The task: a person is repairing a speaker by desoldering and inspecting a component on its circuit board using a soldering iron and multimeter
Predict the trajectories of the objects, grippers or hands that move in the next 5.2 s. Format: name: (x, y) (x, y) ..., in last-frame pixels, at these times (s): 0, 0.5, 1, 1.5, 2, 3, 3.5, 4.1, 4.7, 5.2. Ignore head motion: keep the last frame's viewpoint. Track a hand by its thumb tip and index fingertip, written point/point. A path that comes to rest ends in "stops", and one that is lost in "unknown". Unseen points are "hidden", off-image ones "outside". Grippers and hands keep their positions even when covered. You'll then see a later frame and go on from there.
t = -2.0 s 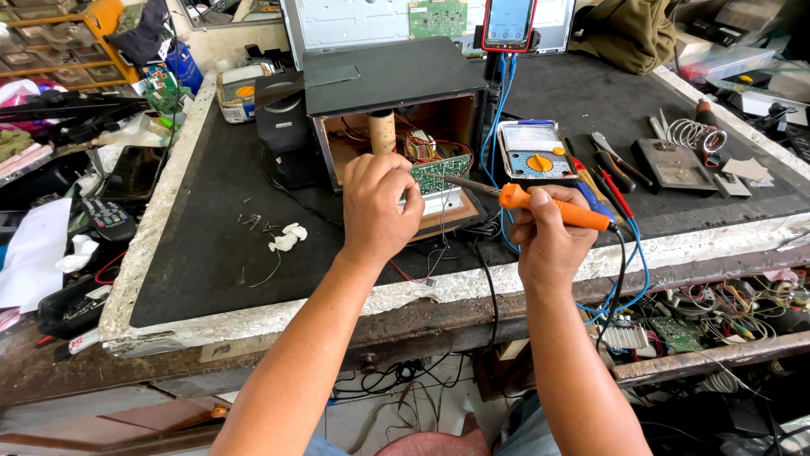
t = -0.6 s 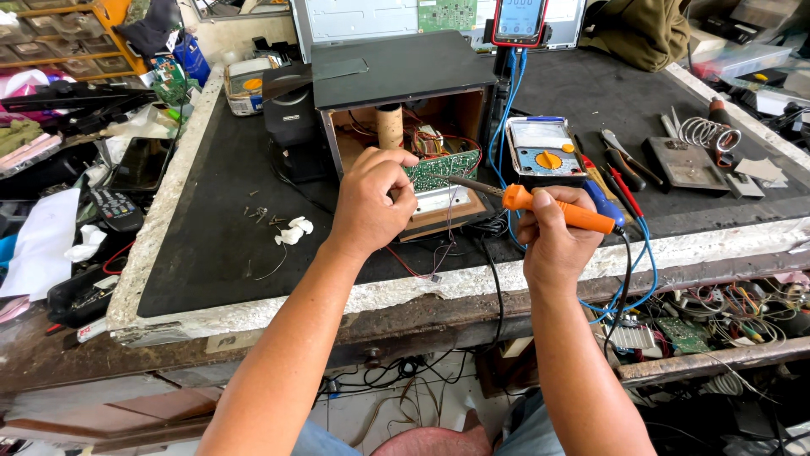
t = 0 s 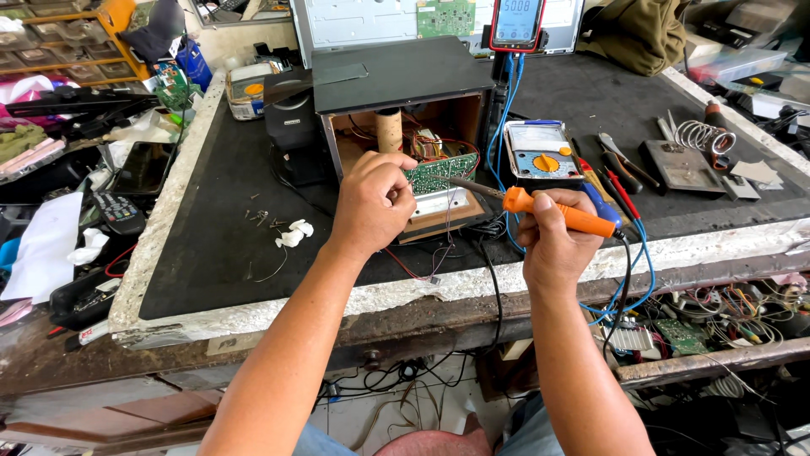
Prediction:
orange soldering iron: (540, 206) (517, 208) (517, 208) (516, 207) (517, 208) (530, 210) (522, 210) (518, 205) (520, 202) (541, 203)
right hand: (540, 196)/(540, 195) (513, 198)/(517, 193) (514, 198)/(517, 193) (514, 199)/(516, 194) (514, 201)/(516, 195) (528, 203)/(530, 198) (522, 199)/(524, 194) (519, 193)/(520, 191) (522, 192)/(522, 188) (544, 192)/(543, 190)

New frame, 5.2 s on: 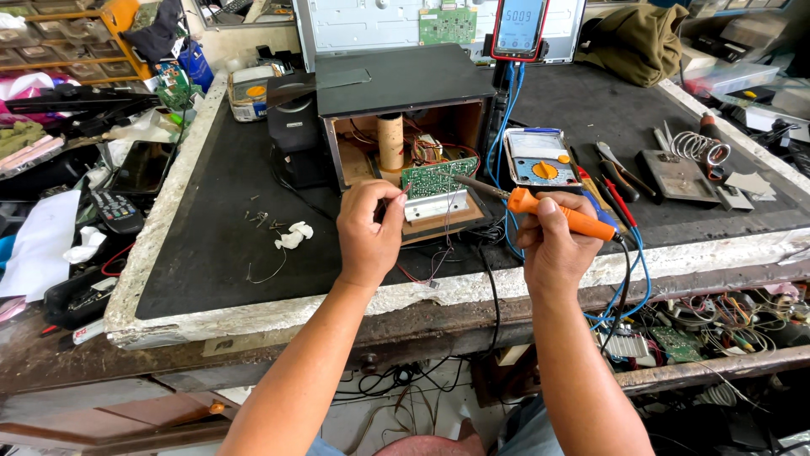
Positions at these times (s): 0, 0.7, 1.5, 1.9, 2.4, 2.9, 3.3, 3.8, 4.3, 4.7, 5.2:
orange soldering iron: (542, 209) (521, 210) (513, 223) (496, 238) (521, 211) (516, 208) (515, 209) (514, 207) (514, 203) (517, 195) (521, 176)
small circuit module with red wires: (404, 269) (386, 253) (380, 250) (378, 247) (380, 254) stops
left hand: (400, 192)/(399, 195) (379, 193)/(383, 185) (365, 202)/(368, 194) (363, 203)/(363, 202) (372, 204)/(374, 203) (378, 208)/(380, 207) (376, 209)/(378, 209) stops
right hand: (545, 198)/(544, 196) (520, 201)/(523, 196) (505, 218)/(512, 208) (482, 238)/(490, 229) (520, 205)/(522, 200) (516, 203)/(518, 197) (513, 204)/(518, 196) (511, 203)/(516, 194) (509, 198)/(514, 191) (513, 190)/(518, 183) (519, 174)/(523, 165)

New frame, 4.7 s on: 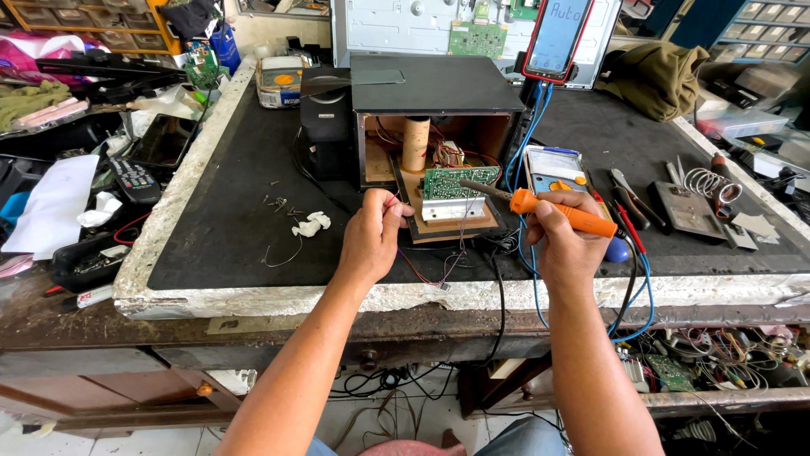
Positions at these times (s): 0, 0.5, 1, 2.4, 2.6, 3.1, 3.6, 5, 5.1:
orange soldering iron: (542, 209) (546, 191) (554, 187) (545, 203) (544, 204) (543, 204) (544, 205) (537, 218) (537, 218)
right hand: (539, 204)/(543, 197) (545, 189)/(549, 181) (552, 183)/(556, 176) (541, 200)/(548, 192) (540, 199)/(547, 191) (538, 201)/(545, 192) (540, 202)/(546, 193) (533, 213)/(540, 208) (532, 213)/(539, 207)

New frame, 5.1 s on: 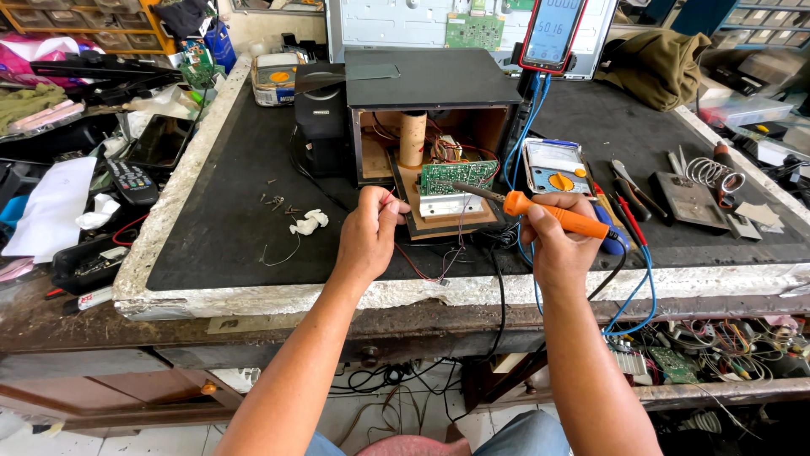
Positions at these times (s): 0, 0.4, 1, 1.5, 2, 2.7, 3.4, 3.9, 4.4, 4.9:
orange soldering iron: (535, 212) (533, 209) (533, 209) (785, 232) outside (745, 206) (759, 220) stops
small circuit module with red wires: (399, 248) (399, 248) (398, 249) (390, 253) (391, 249) (379, 245) (397, 241) (415, 241) (423, 238) (407, 234)
left hand: (395, 203)/(395, 207) (394, 203)/(394, 206) (393, 203)/(394, 207) (388, 206)/(385, 209) (384, 202)/(382, 205) (362, 234)/(362, 206) (373, 213)/(378, 223) (390, 214)/(393, 228) (414, 238)/(407, 236) (413, 237)/(408, 243)
right hand: (531, 206)/(538, 200) (531, 204)/(537, 198) (529, 205)/(536, 198) (792, 232)/(792, 233) outside (758, 219)/(736, 206) (478, 274)/(478, 255) (427, 257)/(433, 230) (428, 255)/(436, 232) (436, 256)/(446, 233)

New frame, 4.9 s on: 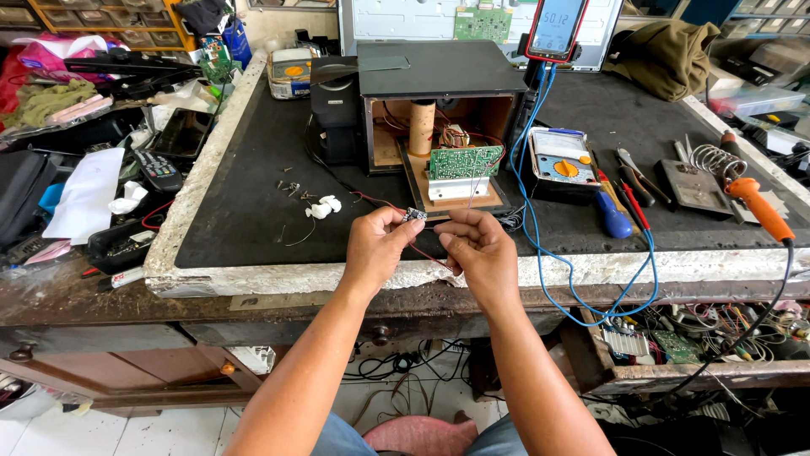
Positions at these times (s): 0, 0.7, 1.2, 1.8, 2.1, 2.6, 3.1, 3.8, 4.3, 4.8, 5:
small circuit module with red wires: (415, 217) (416, 221) (395, 210) (393, 224) (392, 224) (398, 219) (405, 210) (399, 214) (398, 210) (397, 213) (406, 218)
thin black cable: hidden hidden hidden (486, 369) (481, 367) (486, 395) (508, 436) (471, 356) (470, 367) (464, 362) (466, 361)
left hand: (421, 219)/(417, 225) (421, 228)/(415, 225) (402, 214)/(398, 208) (375, 200)/(389, 199) (374, 201)/(388, 198) (383, 205)/(393, 200) (398, 200)/(399, 194) (390, 207)/(383, 201) (389, 210)/(383, 204) (389, 212)/(387, 202) (396, 217)/(393, 208)
right hand: (443, 237)/(452, 215) (436, 239)/(443, 215) (506, 414)/(502, 414) (498, 355)/(495, 357) (497, 349)/(491, 352) (491, 376)/(489, 384) (515, 413)/(506, 403) (462, 303)/(455, 297) (458, 268)/(462, 267) stops

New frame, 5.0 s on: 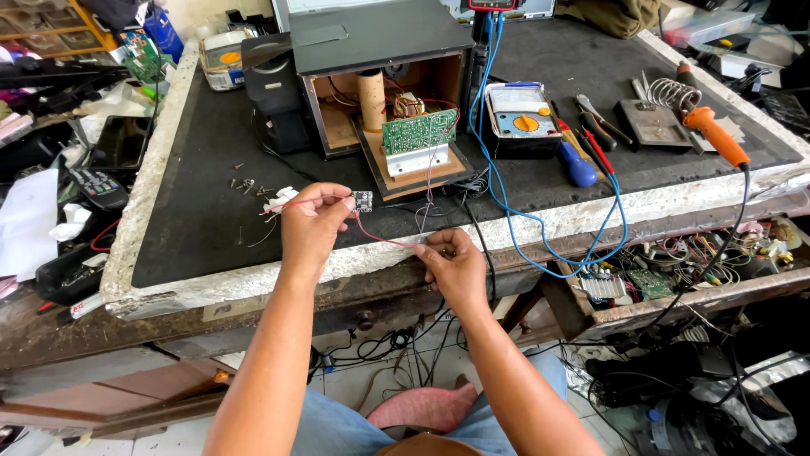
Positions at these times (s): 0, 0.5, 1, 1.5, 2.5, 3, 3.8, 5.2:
small circuit module with red wires: (362, 201) (390, 210) (407, 215) (404, 232) (404, 234) (405, 236) (411, 245) (347, 201)
thin black cable: (444, 334) (430, 341) (421, 323) (433, 326) (449, 324) (449, 324) (449, 327) (475, 326)
left hand: (351, 202)/(347, 192) (379, 211)/(372, 204) (393, 233)/(384, 218) (370, 221)/(374, 208) (397, 241)/(395, 227) (396, 242)/(393, 229) (400, 250)/(403, 239) (349, 208)/(345, 186)
right hand: (421, 247)/(433, 244) (424, 229)/(422, 222) (420, 221)/(416, 225) (418, 233)/(416, 239) (420, 248)/(414, 236) (422, 247)/(416, 237) (407, 253)/(411, 244) (493, 263)/(491, 268)

